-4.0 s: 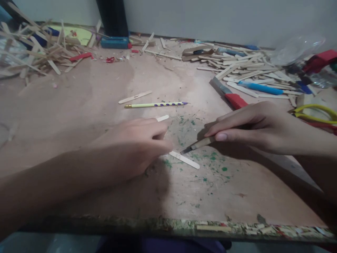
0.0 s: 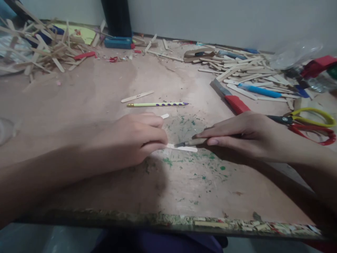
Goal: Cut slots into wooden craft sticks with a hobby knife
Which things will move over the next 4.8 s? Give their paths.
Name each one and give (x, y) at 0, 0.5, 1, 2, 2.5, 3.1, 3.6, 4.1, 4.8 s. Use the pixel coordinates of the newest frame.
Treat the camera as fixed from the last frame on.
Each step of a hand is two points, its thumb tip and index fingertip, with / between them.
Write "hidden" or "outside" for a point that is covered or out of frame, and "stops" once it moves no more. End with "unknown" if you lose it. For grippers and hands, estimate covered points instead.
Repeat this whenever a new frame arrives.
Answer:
hobby knife with olive handle: (210, 140) (211, 138) (211, 142) (209, 145) (208, 145) (206, 148) (209, 147) (232, 123) (251, 125)
wooden craft stick: (179, 148) (179, 148) (180, 161) (179, 163) (180, 163) (178, 163) (177, 164) (179, 151) (177, 147)
left hand: (164, 136)/(160, 150) (161, 134)/(158, 152) (152, 139)/(164, 157) (157, 144)/(159, 159) (156, 149)/(162, 160) (151, 142)/(160, 159) (151, 141)/(159, 160) (159, 147)/(153, 162) (157, 145)/(149, 158)
right hand: (203, 146)/(188, 143) (205, 144)/(190, 140) (204, 149)/(191, 147) (201, 152)/(188, 150) (202, 151)/(189, 149) (199, 156)/(184, 152) (201, 154)/(187, 151) (224, 122)/(222, 126) (217, 141)/(218, 144)

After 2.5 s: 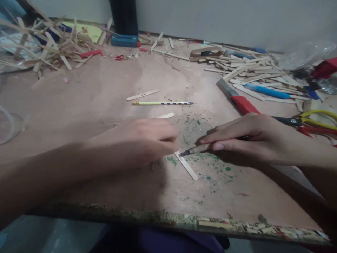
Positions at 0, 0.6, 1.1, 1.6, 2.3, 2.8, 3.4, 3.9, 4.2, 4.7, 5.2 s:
hobby knife with olive handle: (214, 145) (211, 148) (214, 146) (240, 122) (260, 125) (251, 128) (243, 136) (250, 145) (243, 144) (244, 142) (238, 141)
wooden craft stick: (184, 162) (182, 162) (182, 162) (184, 150) (182, 146) (184, 151) (183, 165) (188, 166) (188, 155) (185, 155) (184, 155)
left hand: (160, 148)/(166, 159) (156, 140)/(164, 157) (156, 139)/(164, 158) (164, 145)/(157, 160) (161, 143)/(153, 156) (161, 150)/(156, 164) (156, 142)/(161, 158) (170, 151)/(161, 168) (171, 152)/(162, 164) (173, 151)/(163, 163) (174, 152)/(163, 164)
right hand: (207, 150)/(194, 148) (204, 155)/(188, 151) (206, 153)/(192, 150) (233, 121)/(228, 126) (224, 140)/(224, 143) (217, 138)/(205, 136) (205, 152)/(198, 150) (202, 161)/(201, 158) (200, 154)/(197, 149) (189, 147)/(198, 154) (187, 146)/(198, 158)

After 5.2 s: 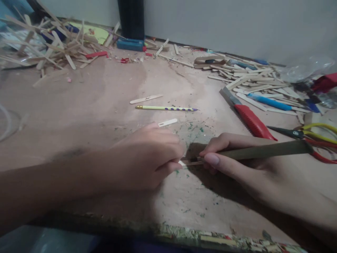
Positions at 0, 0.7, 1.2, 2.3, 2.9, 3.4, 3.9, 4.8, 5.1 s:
hobby knife with olive handle: (247, 153) (252, 156) (252, 153) (231, 150) (234, 152) (230, 152) (230, 153) (229, 153) (232, 152)
wooden craft stick: (187, 163) (188, 163) (191, 163) (192, 162) (191, 163) (192, 163) (192, 163) (192, 162) (187, 156)
left hand: (177, 159)/(165, 171) (176, 158)/(163, 169) (178, 159)/(162, 169) (177, 159)/(159, 164) (178, 160)/(160, 166) (177, 160)/(161, 166) (178, 161)/(161, 166) (176, 157)/(160, 169) (178, 159)/(161, 173)
right hand: (193, 155)/(203, 167) (185, 167)/(204, 171) (211, 141)/(217, 142) (219, 146)/(231, 158) (218, 150)/(222, 157) (217, 147)/(220, 155) (217, 151)/(217, 152) (218, 154)/(215, 155) (219, 149)/(224, 159)

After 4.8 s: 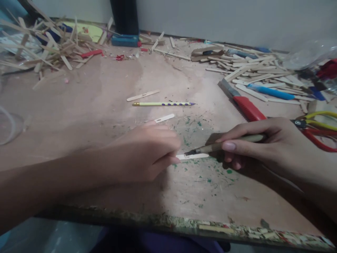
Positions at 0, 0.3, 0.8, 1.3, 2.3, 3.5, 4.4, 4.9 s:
hobby knife with olive handle: (225, 145) (228, 144) (225, 148) (221, 150) (222, 149) (225, 147) (224, 151) (238, 140)
wooden craft stick: (189, 156) (184, 150) (181, 159) stops
left hand: (174, 152)/(157, 164) (176, 154)/(159, 168) (179, 173)/(186, 140) (180, 176)/(188, 140) (182, 178)/(187, 141) (178, 150)/(175, 160) (176, 148)/(167, 157) (160, 141)/(167, 153)
right hand: (214, 147)/(212, 149) (215, 142)/(222, 152) (214, 146)/(211, 151) (210, 152)/(207, 155) (209, 150)/(209, 155) (214, 143)/(209, 146) (208, 150)/(207, 159) (222, 139)/(229, 140)

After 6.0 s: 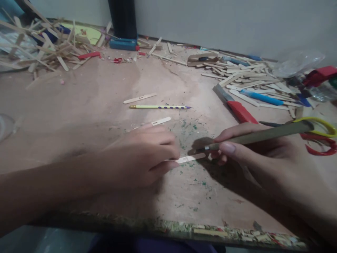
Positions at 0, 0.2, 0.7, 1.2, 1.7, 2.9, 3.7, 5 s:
hobby knife with olive handle: (247, 138) (244, 148) (242, 152) (243, 155) (240, 149) (236, 155) (231, 149) (228, 151)
right hand: (213, 143)/(212, 147) (198, 150)/(206, 158) (199, 155)/(202, 156) (196, 160)/(197, 166) (201, 156)/(202, 153) (214, 149)/(224, 172) (216, 154)/(217, 157) (213, 153)/(215, 148)

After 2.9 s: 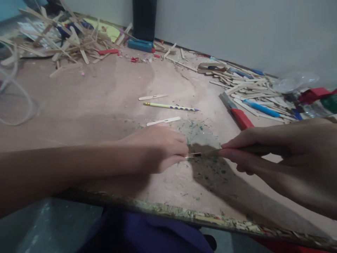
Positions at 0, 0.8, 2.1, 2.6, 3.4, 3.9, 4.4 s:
hobby knife with olive handle: (240, 151) (233, 148) (231, 150) (231, 152) (238, 156) (234, 157) (234, 155)
wooden craft stick: (189, 156) (192, 155) (191, 155) (190, 156) (191, 156) (190, 163) (190, 163)
left hand: (184, 153)/(177, 160) (179, 152)/(173, 165) (179, 154)/(174, 165) (179, 154)/(173, 165) (190, 165)/(167, 175) (192, 175)/(182, 150) (192, 172)/(182, 149)
right hand: (221, 144)/(227, 165) (220, 151)/(220, 155) (217, 151)/(219, 147) (222, 155)/(218, 148) (228, 157)/(214, 152) (222, 158)/(216, 154) (224, 156)/(220, 151)

